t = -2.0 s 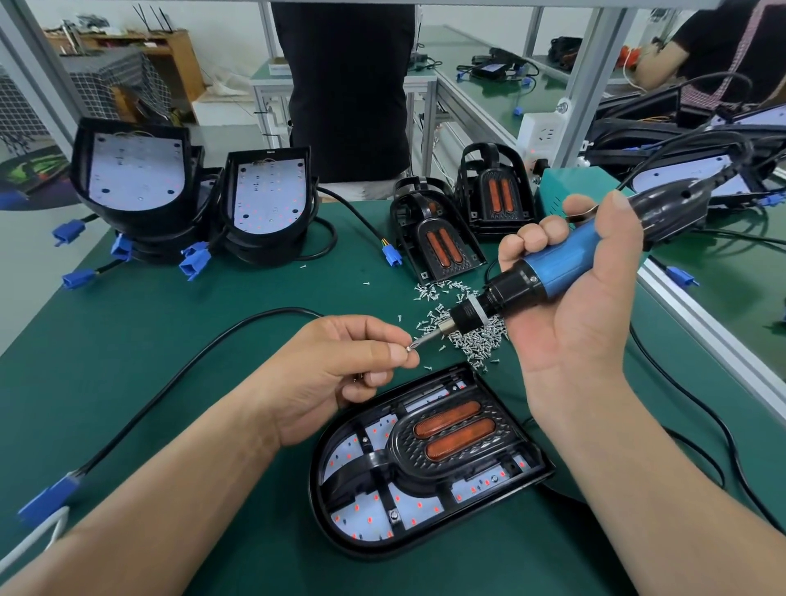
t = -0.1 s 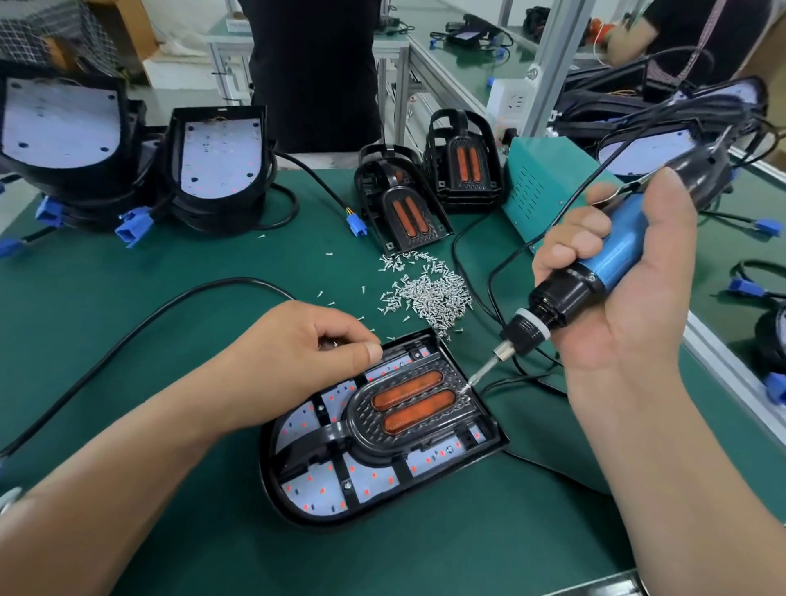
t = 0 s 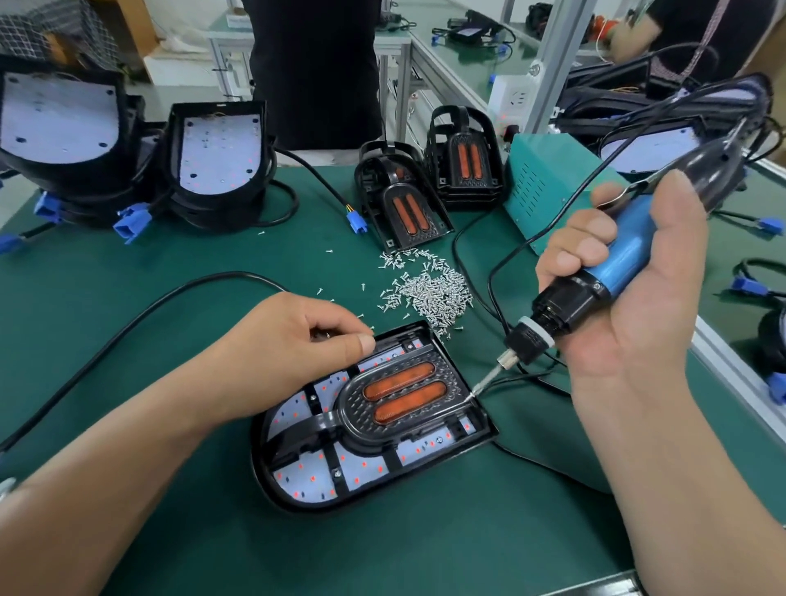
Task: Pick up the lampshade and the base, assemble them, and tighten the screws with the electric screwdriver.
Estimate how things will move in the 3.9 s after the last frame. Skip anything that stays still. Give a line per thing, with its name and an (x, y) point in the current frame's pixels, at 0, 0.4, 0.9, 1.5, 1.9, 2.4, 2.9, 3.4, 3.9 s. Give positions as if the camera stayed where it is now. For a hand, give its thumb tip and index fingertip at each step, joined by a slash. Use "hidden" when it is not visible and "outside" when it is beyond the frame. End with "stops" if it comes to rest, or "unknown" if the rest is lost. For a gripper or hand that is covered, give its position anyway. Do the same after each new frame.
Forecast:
blue and black electric screwdriver: (620, 251) (609, 262) (610, 265) (596, 282) (588, 289) (612, 233) (553, 271) (513, 279) (514, 281)
small silver screw: (468, 398) (462, 420) (460, 426) (465, 435) hidden hidden hidden hidden hidden
left hand: (371, 342)/(376, 347) (370, 340)/(373, 347) (373, 337)/(373, 344) (384, 337)/(382, 344) (382, 338)/(378, 346) (381, 337)/(378, 345) (379, 336)/(378, 341) (371, 337)/(368, 341) (268, 267)/(271, 287)
right hand: (656, 186)/(600, 204) (637, 189)/(575, 206) (644, 193)/(561, 208) (588, 240)/(528, 241) (556, 279)/(502, 262) (687, 162)/(579, 184) (537, 214)/(531, 245) (488, 281)/(525, 288) (487, 278)/(520, 247)

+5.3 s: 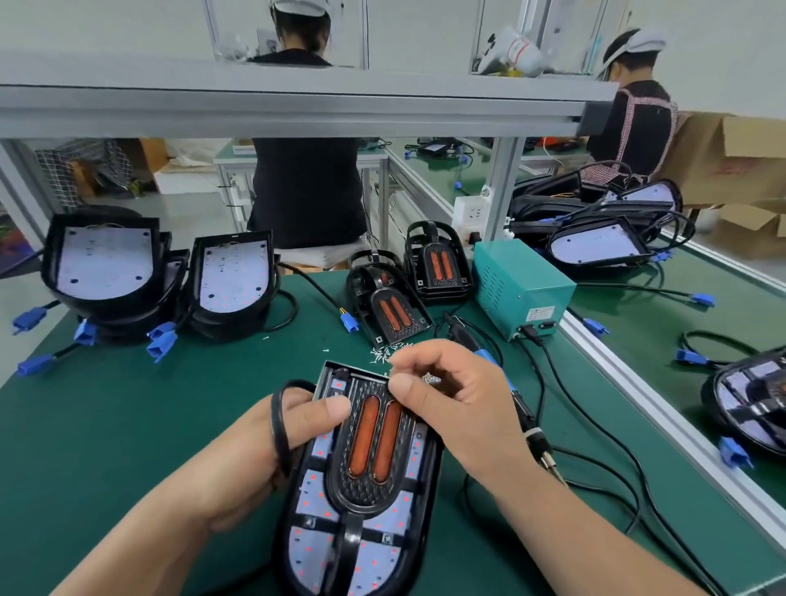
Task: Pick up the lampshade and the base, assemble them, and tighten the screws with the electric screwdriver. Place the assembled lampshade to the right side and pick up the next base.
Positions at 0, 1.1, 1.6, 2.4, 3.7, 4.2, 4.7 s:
assembled black lamp with orange strips: (362, 479) (328, 419) (353, 428) (614, 288) (711, 328) (729, 320) hidden
left hand: (353, 407)/(365, 432) (293, 363)/(322, 372) (296, 351)/(345, 365) (316, 391)/(337, 400) (317, 397)/(335, 410) (308, 397)/(324, 407) (265, 382)/(271, 367)
right hand: (393, 377)/(395, 360) (373, 391)/(357, 413) (381, 442)/(369, 439) (624, 317)/(604, 328) (708, 339)/(753, 356) (596, 326)/(596, 325) (327, 318)/(332, 334)

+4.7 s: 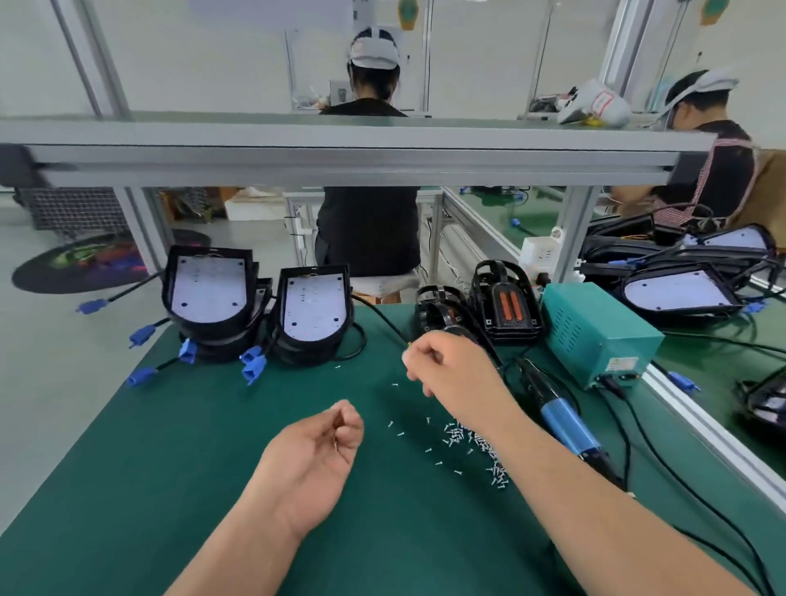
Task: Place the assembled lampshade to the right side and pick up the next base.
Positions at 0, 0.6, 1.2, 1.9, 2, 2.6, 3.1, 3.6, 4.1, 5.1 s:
black lamp base with white LED board: (313, 307) (314, 308) (397, 307) (352, 443) (359, 468) (391, 546) (399, 551) (405, 567) (395, 575) (411, 576)
black lampshade frame with orange strips: (445, 313) (445, 313) (445, 313) (445, 313) (445, 313) (448, 335) (456, 342) (432, 478) (413, 553) (420, 557)
left hand: (345, 413)/(352, 398) (345, 415)/(357, 405) (332, 391)/(344, 387) (337, 414)/(339, 432) (348, 440)/(340, 468) (385, 501)/(332, 503) (393, 480)/(367, 506) (375, 465)/(394, 476) (380, 432)/(405, 480) (410, 496)/(405, 510)
right hand: (409, 355)/(412, 370) (346, 306)/(352, 317) (413, 340)/(410, 347) (423, 395)/(430, 413) (456, 349)/(461, 370) (440, 361)/(483, 349) (458, 379)/(480, 344) (490, 519)/(449, 437) (467, 571)/(416, 497) (537, 432)/(577, 421)

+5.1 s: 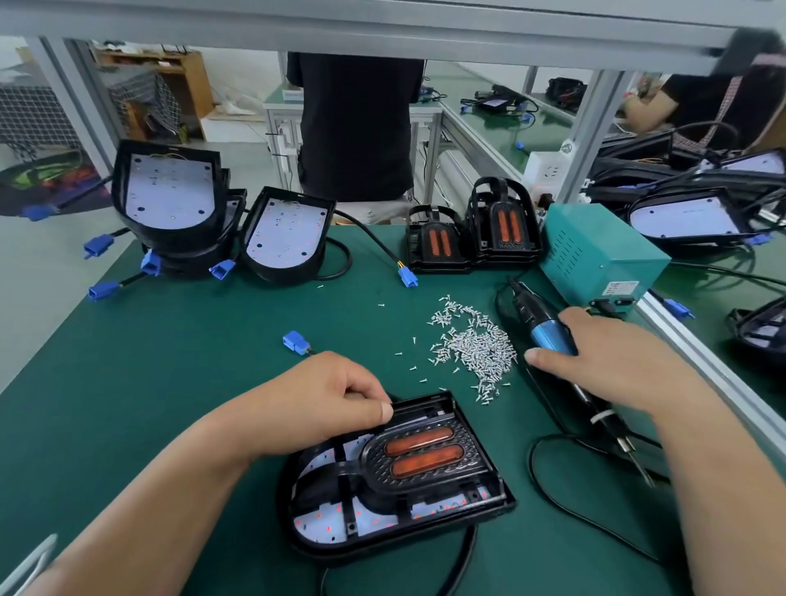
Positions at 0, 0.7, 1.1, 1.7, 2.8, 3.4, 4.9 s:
blue and black electric screwdriver: (555, 342) (578, 315) (582, 262) (538, 289) (529, 297) (542, 291) (492, 291)
small silver screw: hidden hidden hidden (404, 358) (403, 357) (435, 397) (438, 409)
left hand: (392, 409)/(386, 423) (355, 357)/(379, 350) (379, 324)/(388, 331) (399, 364)/(404, 357) (395, 362)/(402, 352) (411, 402)/(380, 419) (415, 406)/(395, 416)
right hand: (526, 352)/(568, 343) (555, 281)/(532, 296) (576, 221)/(568, 234) (534, 251)/(531, 254) (536, 255)/(521, 274) (547, 246)/(531, 254) (478, 259)/(474, 260)

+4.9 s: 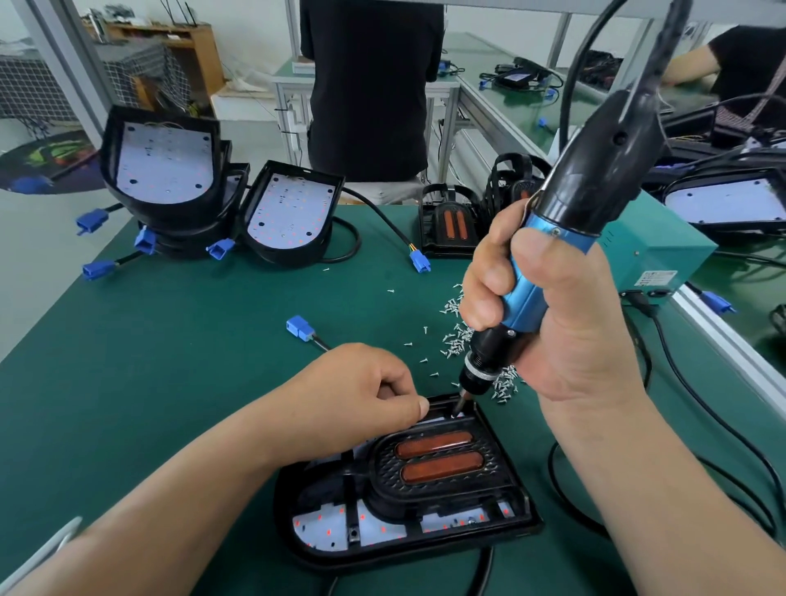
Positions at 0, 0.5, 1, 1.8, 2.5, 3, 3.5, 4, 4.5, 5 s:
blue and black electric screwdriver: (534, 280) (525, 284) (595, 268) (554, 258) (538, 273) (537, 274) (522, 270) (543, 273) (538, 275) (533, 271)
small silver screw: hidden hidden hidden (391, 342) (400, 352) (400, 354) (399, 360) (396, 345) (400, 350) (400, 354)
left hand: (425, 404)/(404, 414) (425, 404)/(400, 415) (375, 351)/(402, 355) (387, 353)/(406, 344) (393, 364)/(407, 352) (394, 367)/(408, 355) (389, 365)/(401, 350) (393, 357)/(398, 347) (393, 361)/(400, 348) (396, 365)/(403, 351)
right hand: (506, 241)/(502, 242) (490, 254)/(486, 248) (594, 217)/(577, 203) (556, 210)/(547, 212) (539, 225)/(533, 228) (538, 224)/(533, 231) (525, 221)/(517, 242) (559, 221)/(542, 238) (548, 225)/(536, 239) (542, 220)/(531, 230)

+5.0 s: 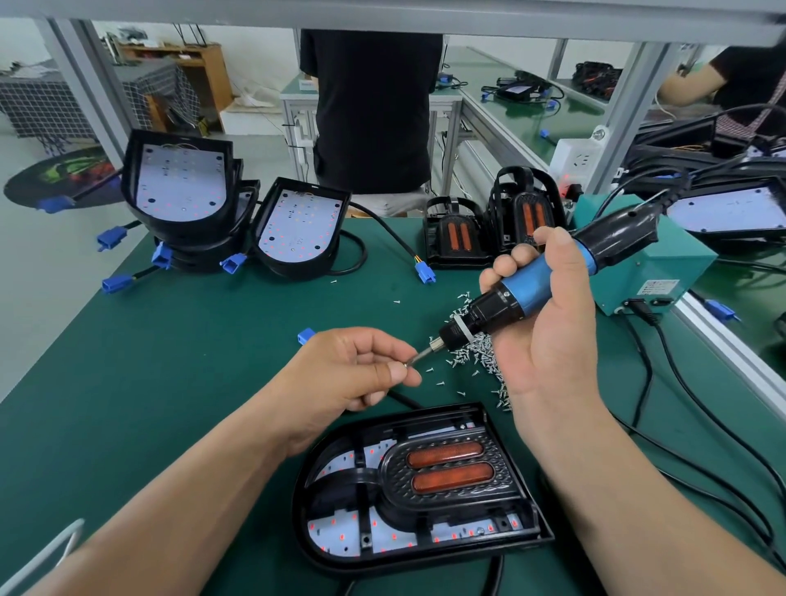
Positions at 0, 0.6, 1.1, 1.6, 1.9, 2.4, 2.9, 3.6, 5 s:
blue and black electric screwdriver: (534, 283) (539, 288) (494, 299) (456, 321) (454, 323) (431, 338) (435, 338) (534, 282) (525, 284)
small silver screw: (407, 364) (401, 363) (375, 434) (352, 459) (352, 459) (339, 470) (341, 468) hidden hidden
left hand: (403, 374)/(410, 361) (380, 372)/(394, 366) (358, 420)/(350, 432) (363, 424)/(355, 431) (363, 423)/(355, 432) (364, 424)/(356, 432) (365, 423)/(357, 434) (359, 340)/(377, 335) (392, 377)/(409, 364)
right hand: (542, 234)/(532, 243) (549, 241)/(531, 257) (488, 250)/(478, 246) (440, 272)/(434, 257) (436, 279)/(430, 261) (406, 296)/(401, 275) (403, 307)/(393, 266) (537, 235)/(529, 233) (530, 230)/(522, 242)

